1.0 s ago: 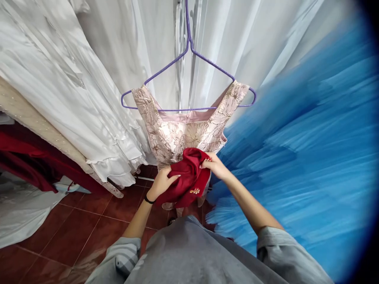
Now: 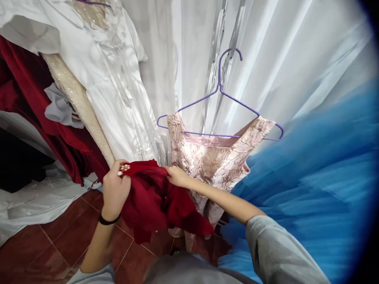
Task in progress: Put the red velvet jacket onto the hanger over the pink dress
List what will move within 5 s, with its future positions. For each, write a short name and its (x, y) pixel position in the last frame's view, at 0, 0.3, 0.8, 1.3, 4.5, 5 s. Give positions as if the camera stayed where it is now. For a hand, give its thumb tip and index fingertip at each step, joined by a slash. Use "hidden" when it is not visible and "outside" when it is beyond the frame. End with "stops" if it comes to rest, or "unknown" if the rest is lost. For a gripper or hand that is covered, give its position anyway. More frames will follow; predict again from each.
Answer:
red velvet jacket: (155, 199) (128, 152) (177, 97) (185, 152) (187, 138) (212, 130)
left hand: (125, 174)/(130, 164) (108, 145)/(105, 146) (166, 103)/(161, 117) (194, 113)/(186, 114) (224, 129)/(222, 124) unknown
right hand: (168, 175)/(160, 168) (141, 97)/(132, 95) (183, 67)/(184, 65) (179, 89)/(185, 91) (296, 133)/(286, 132) (253, 161)/(249, 157)

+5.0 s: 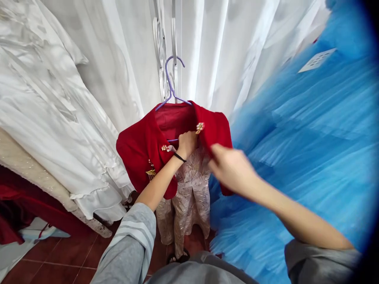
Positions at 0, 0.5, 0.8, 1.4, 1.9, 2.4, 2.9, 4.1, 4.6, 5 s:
red velvet jacket: (175, 134) (189, 146) (189, 150) (191, 146) (185, 146) (176, 148) (186, 146) (182, 149) (178, 141) (177, 151)
right hand: (213, 155)/(209, 152) (218, 142)/(214, 135) (223, 125)/(221, 118) (232, 123)/(226, 127) (234, 121)/(232, 116) (180, 137)/(192, 114) (196, 150)/(187, 135) (190, 107)/(196, 114) (194, 88)/(191, 93) (190, 100)/(193, 104)

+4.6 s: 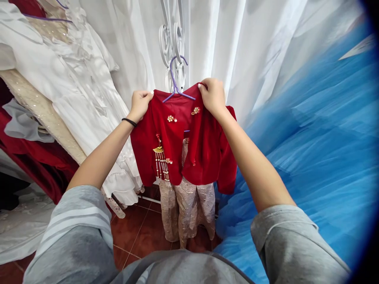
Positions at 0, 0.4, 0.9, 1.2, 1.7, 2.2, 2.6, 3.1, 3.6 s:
red velvet jacket: (182, 136) (182, 146) (182, 142) (180, 143) (189, 143) (187, 144) (186, 145) (187, 147) (183, 145)
left hand: (157, 95)/(154, 101) (157, 113)/(156, 117) (162, 127)/(162, 128) (174, 117)/(172, 116) (173, 133)/(168, 127) (168, 127)/(165, 132) (167, 131)/(165, 132) (168, 127)/(171, 128) (173, 115)/(176, 120)
right hand: (199, 85)/(198, 90) (199, 97)/(201, 101) (203, 140)/(197, 127) (196, 133)/(198, 118) (167, 158)/(162, 147) (180, 183)/(182, 186) (188, 185)/(190, 188) (197, 188)/(198, 195) (182, 195)/(188, 201)

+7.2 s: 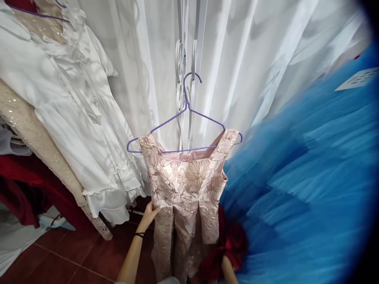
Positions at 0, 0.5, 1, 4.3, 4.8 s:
pink brocade dress: (186, 197) (183, 192) (181, 195) (168, 199) (189, 194)
left hand: (160, 201)/(160, 199) (161, 199)/(159, 197) (144, 133)/(146, 131) (140, 134)/(140, 128) (145, 138)/(147, 139)

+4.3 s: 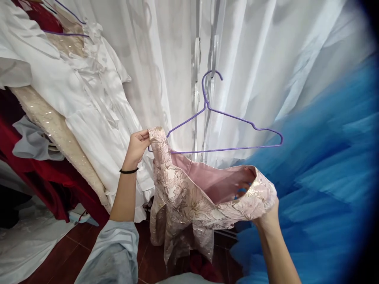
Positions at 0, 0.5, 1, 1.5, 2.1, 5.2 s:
red velvet jacket: (203, 266) (203, 266) (203, 266) (203, 266) (203, 266) (111, 257)
pink brocade dress: (192, 205) (211, 199) (219, 191) (208, 195) (201, 193) (216, 194)
left hand: (160, 138)/(159, 132) (164, 142)/(165, 143) (160, 139)/(163, 140) (166, 137)/(167, 135) (169, 127)/(170, 128) (76, 215)/(78, 204)
right hand: (242, 185)/(243, 174) (286, 149)/(279, 142) unknown

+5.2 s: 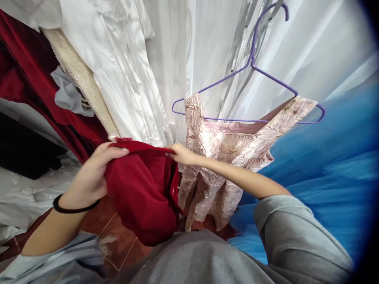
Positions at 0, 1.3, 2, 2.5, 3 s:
red velvet jacket: (143, 188) (217, 111) (222, 126) (212, 129) (207, 134)
left hand: (122, 147)/(121, 140) (250, 125)/(249, 127) (193, 106)/(188, 97) (192, 105)/(187, 110) (174, 99)/(182, 113)
right hand: (166, 152)/(158, 152) (230, 44)/(237, 39) (245, 51)/(238, 57) (220, 90)/(226, 88) (218, 91)/(229, 95)

